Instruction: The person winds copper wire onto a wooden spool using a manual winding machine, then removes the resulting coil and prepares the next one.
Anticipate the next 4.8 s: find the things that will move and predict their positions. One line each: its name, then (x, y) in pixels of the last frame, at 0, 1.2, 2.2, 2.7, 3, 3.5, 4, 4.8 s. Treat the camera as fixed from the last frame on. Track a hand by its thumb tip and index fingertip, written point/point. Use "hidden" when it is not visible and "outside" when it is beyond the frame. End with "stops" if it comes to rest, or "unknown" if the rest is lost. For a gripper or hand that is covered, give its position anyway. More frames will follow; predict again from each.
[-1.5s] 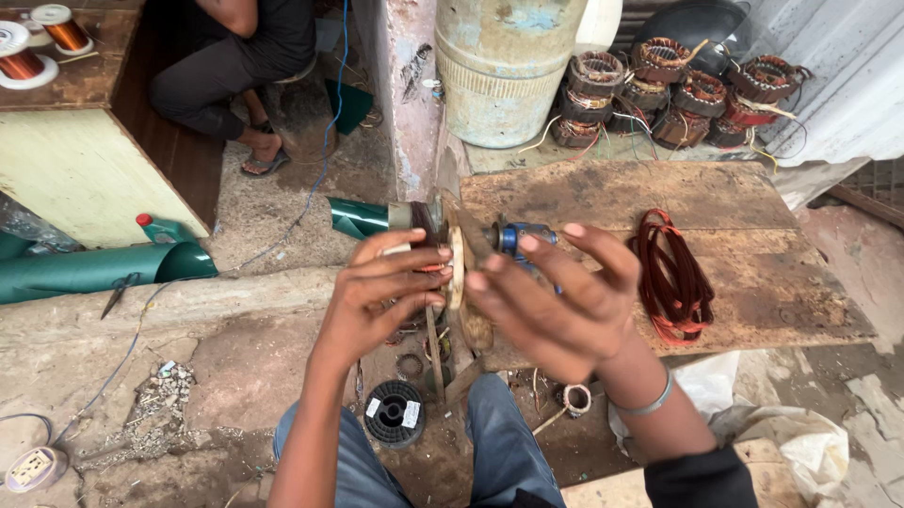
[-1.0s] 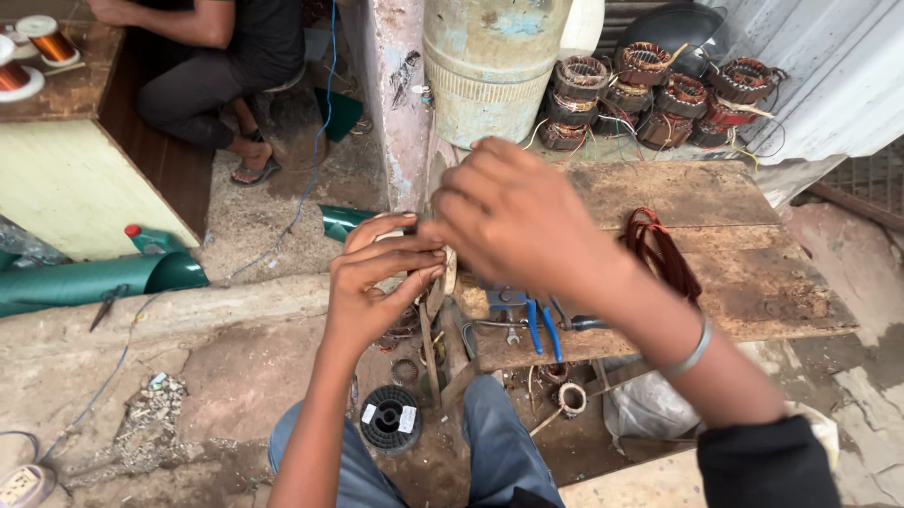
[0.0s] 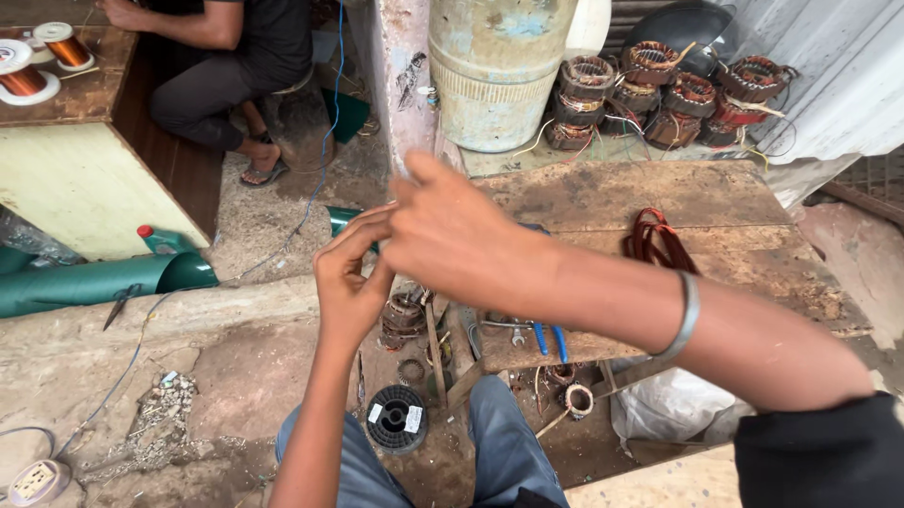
bundled copper wire coil: hidden hidden (420, 247) (420, 247) (420, 247) (425, 234) (426, 219) (415, 224)
wooden winding arm with two spools: hidden hidden (448, 254) (448, 254) (448, 254) (461, 216) (461, 197) (463, 196)
left hand: (396, 245)/(401, 223) (393, 254)/(395, 240) (350, 405)/(360, 393) (421, 313)/(425, 313) (415, 305)/(417, 307) (454, 200)/(440, 207) (466, 157)/(428, 163) (449, 119)/(409, 149)
right hand: (429, 256)/(434, 257) (416, 256)/(416, 254) (536, 465)/(529, 457) (502, 256)/(499, 250) (508, 251)/(509, 251) (417, 294)/(411, 303) (418, 286)/(412, 287) (426, 287)/(410, 290)

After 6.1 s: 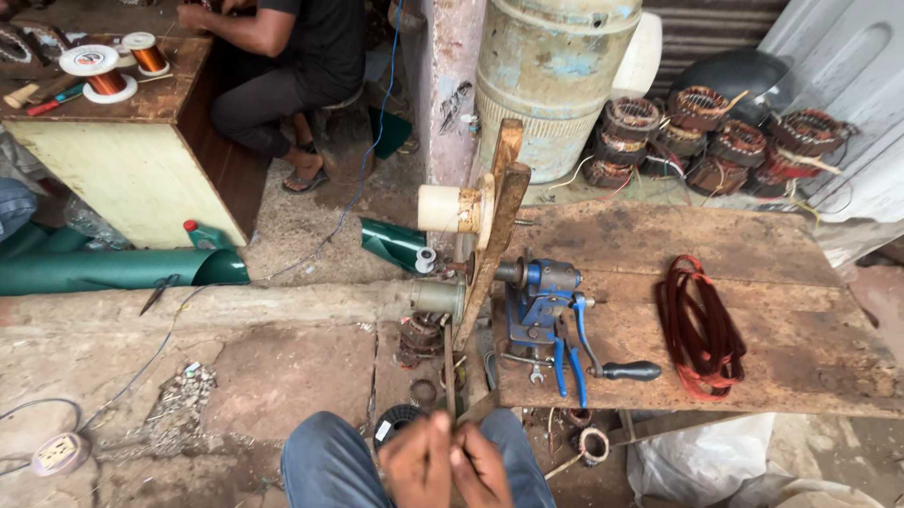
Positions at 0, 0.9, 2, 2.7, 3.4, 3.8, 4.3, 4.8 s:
bundled copper wire coil: hidden (396, 456) (472, 487) (476, 477) (493, 451) (776, 301) (705, 321) (705, 321)
left hand: (438, 415)/(434, 442) (461, 440)/(472, 432) (474, 428)/(489, 416) (447, 433)/(453, 424) (375, 408)/(390, 448) (445, 429)/(434, 384) (421, 388)/(415, 361) (437, 324)/(454, 331)
right hand: (453, 455)/(443, 449) (510, 443)/(491, 424) (497, 419)/(502, 408) (492, 455)/(488, 439) (601, 451)/(588, 461) (807, 391)/(796, 390) (710, 355)/(726, 343) (588, 354)/(591, 330)

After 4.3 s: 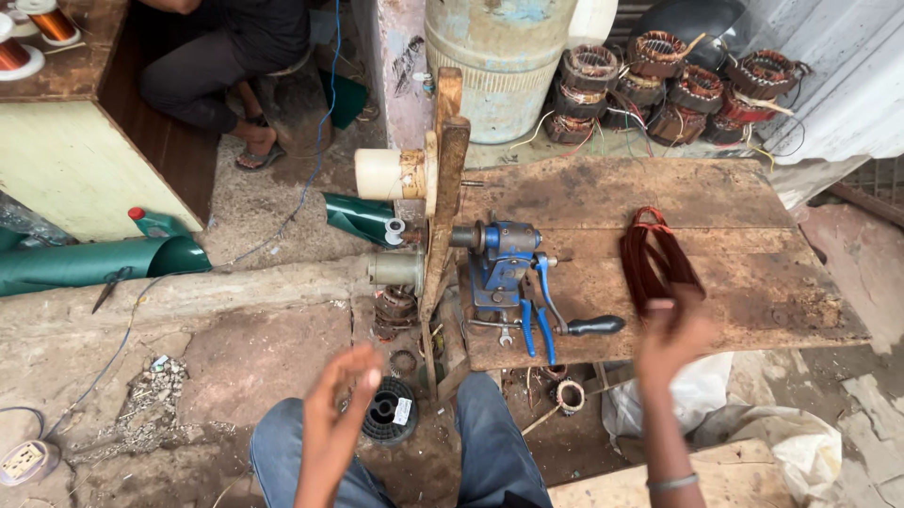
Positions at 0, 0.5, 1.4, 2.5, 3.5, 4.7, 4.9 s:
wooden winding arm with two spools: (438, 209) (438, 209) (423, 263) (428, 253) (445, 227) (436, 270) (435, 243)
blue winder crank with black handle: (590, 326) (582, 329) (557, 282) (562, 202) (554, 244) (546, 284) (544, 293)
copper wire loop: hidden hidden hidden (416, 245) hidden (416, 275) (408, 237)
left hand: (378, 371)/(371, 344) (390, 305)/(410, 310) (404, 411)/(419, 426) (405, 405)/(415, 426) (403, 396)/(411, 418) (402, 400)/(404, 426) (402, 399)/(405, 425)
right hand: (661, 307)/(674, 293) (546, 318)/(548, 294) (545, 292)/(542, 270) (555, 193)/(567, 179) (543, 222)/(544, 221) (542, 280)/(542, 278) (542, 290)/(542, 286)

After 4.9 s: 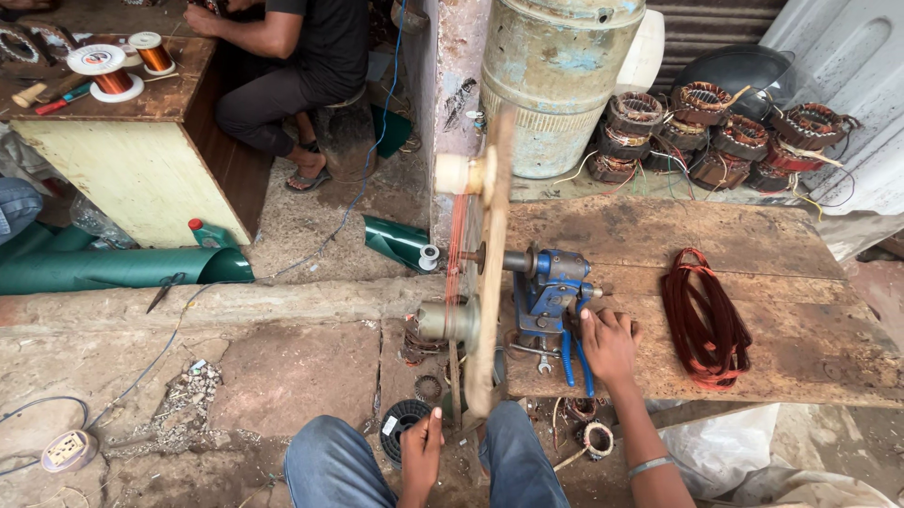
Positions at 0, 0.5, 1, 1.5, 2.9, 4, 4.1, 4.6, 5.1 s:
wooden winding arm with two spools: (484, 261) (487, 252) (483, 273) (488, 243) (483, 284) (481, 292) (484, 264) (482, 253) (484, 285)
blue winder crank with black handle: (588, 319) (601, 350) (628, 358) (643, 327) (607, 235) (590, 325) (593, 338) (626, 358) (646, 289)
copper wire loop: (455, 254) (457, 247) (456, 262) (465, 236) (458, 285) (456, 278) (456, 257) (456, 237) (459, 271)
right hand: (586, 316)/(585, 313) (579, 348)/(595, 345) (616, 364)/(617, 346) (638, 306)/(636, 301) (582, 238)/(605, 213) (567, 331)/(583, 320) (568, 342)/(588, 331) (594, 354)/(617, 350) (626, 283)/(641, 286)

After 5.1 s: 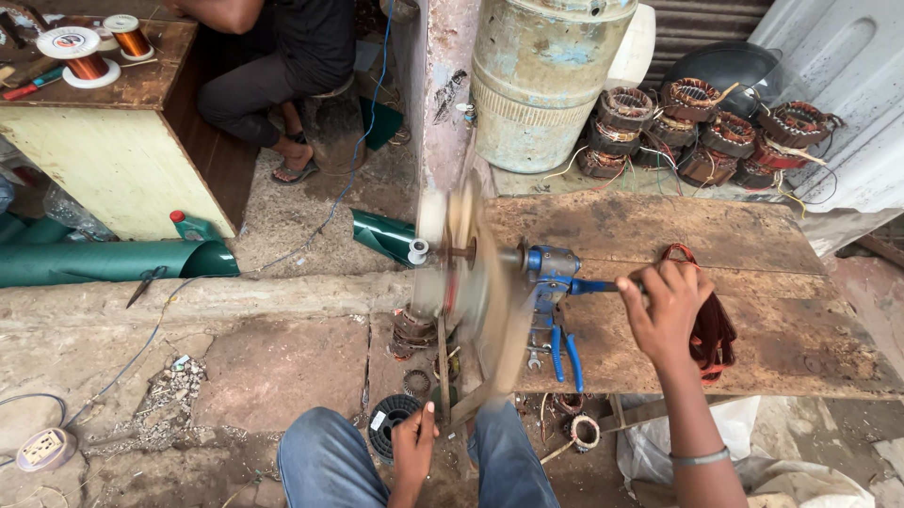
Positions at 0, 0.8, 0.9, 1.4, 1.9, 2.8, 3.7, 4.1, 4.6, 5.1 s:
wooden winding arm with two spools: (477, 282) (473, 274) (477, 261) (474, 258) (475, 249) (474, 266) (475, 255) (485, 263) (474, 262) (473, 269)
blue winder crank with black handle: (638, 286) (597, 232) (592, 244) (581, 299) (596, 352) (638, 262) (588, 270) (580, 327) (621, 340) (640, 272)
copper wire loop: (451, 268) (449, 262) (450, 255) (447, 251) (454, 239) (461, 268) (450, 249) (457, 249) (448, 258) (447, 267)
right hand: (619, 281)/(633, 284) (592, 228)/(586, 227) (587, 237)/(580, 234) (571, 297)/(572, 294) (576, 355)/(594, 349) (645, 234)/(640, 258) (579, 263)/(580, 257) (577, 323)/(578, 323) (613, 328)/(617, 342) (656, 236)/(639, 264)

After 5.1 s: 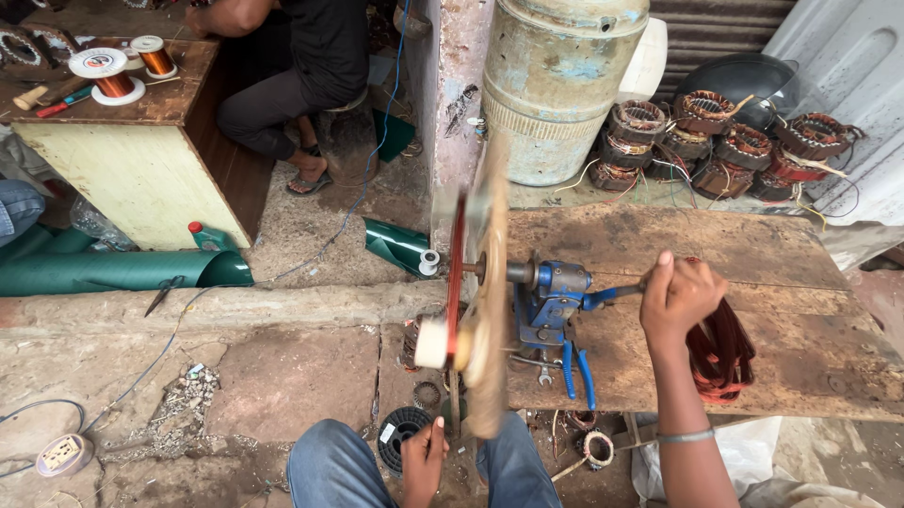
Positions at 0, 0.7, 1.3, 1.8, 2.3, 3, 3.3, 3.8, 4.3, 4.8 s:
wooden winding arm with two spools: (480, 282) (485, 266) (488, 285) (480, 276) (481, 272) (476, 302) (482, 275) (477, 297) (482, 247) (480, 271)
blue winder crank with black handle: (650, 286) (602, 257) (588, 341) (624, 362) (644, 288) (602, 249) (595, 287) (594, 352) (632, 351) (646, 280)
copper wire loop: (455, 279) (456, 259) (458, 280) (453, 266) (452, 269) (453, 291) (454, 268) (457, 293) (462, 231) (464, 272)
right hand: (666, 250)/(649, 278) (600, 246)/(601, 247) (584, 338)/(586, 336) (624, 348)/(624, 359) (661, 257)/(648, 286) (601, 246)/(605, 240) (588, 283)/(592, 274) (591, 347)/(592, 344) (633, 325)/(632, 348) (661, 247)/(652, 278)

